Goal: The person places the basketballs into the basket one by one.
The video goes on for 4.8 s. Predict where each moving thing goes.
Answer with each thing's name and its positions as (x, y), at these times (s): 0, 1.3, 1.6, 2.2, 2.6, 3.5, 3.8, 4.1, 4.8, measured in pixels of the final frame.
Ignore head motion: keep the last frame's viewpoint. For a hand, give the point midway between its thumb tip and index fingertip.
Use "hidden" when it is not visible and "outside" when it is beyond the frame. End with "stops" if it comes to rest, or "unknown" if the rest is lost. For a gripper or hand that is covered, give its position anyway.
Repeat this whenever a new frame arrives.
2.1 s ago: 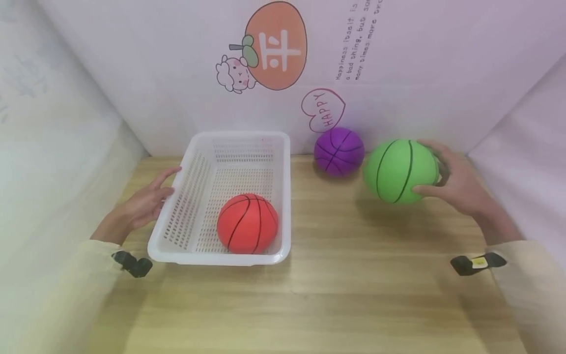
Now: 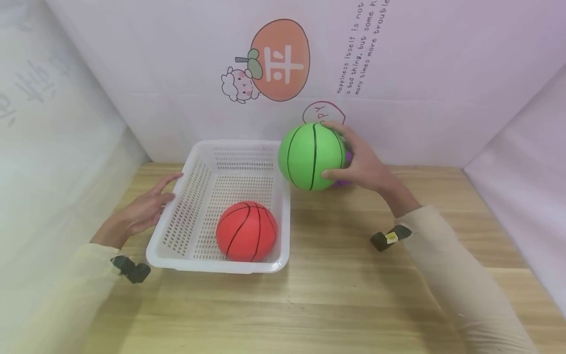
green basketball: (312, 156) (271, 158) (264, 160) (257, 163) (250, 172) (250, 175) (250, 174) (253, 173) (254, 172)
right hand: (328, 149) (284, 149) (274, 151) (262, 158) (253, 171) (250, 175) (249, 174) (252, 168) (276, 154)

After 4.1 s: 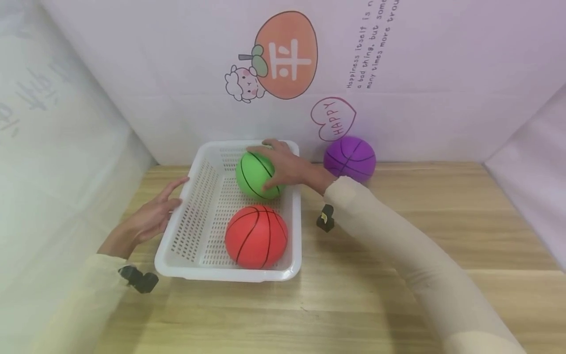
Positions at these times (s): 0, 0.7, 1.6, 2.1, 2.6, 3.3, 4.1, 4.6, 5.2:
right hand: (260, 170) (284, 155) (318, 162) (343, 158) (374, 157) (403, 160) (389, 160) (374, 154) (359, 152)

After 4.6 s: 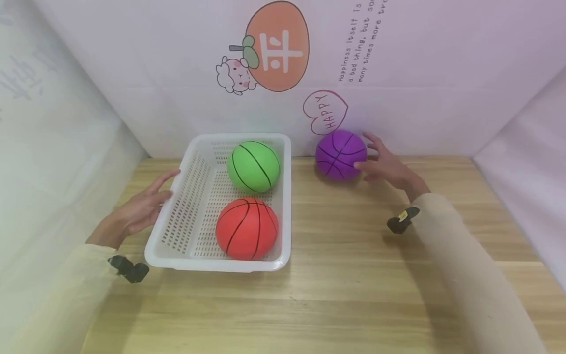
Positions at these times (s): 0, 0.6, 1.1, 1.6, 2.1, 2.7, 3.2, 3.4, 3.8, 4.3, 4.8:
purple basketball: (341, 154) (338, 155) (337, 155) (337, 156) (336, 150) (318, 145) (294, 143) (284, 143) (254, 152) (220, 166) (209, 174)
right hand: (365, 148) (351, 147) (347, 146) (345, 148) (345, 142) (328, 135) (304, 134) (294, 135) (261, 144) (223, 159) (210, 169)

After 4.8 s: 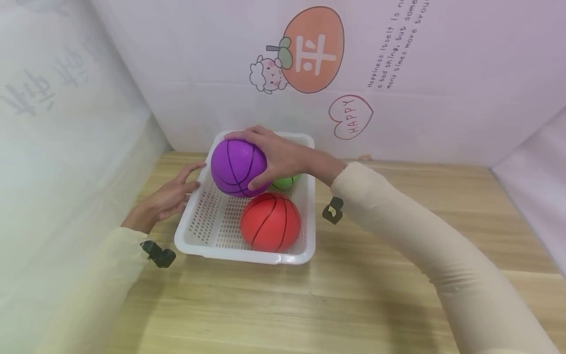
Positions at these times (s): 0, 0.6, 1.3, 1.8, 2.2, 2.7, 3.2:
purple basketball: (241, 168) (234, 173) (231, 177) stops
right hand: (242, 163) (234, 169) (228, 174) (223, 178) (224, 175) (241, 169) (273, 166)

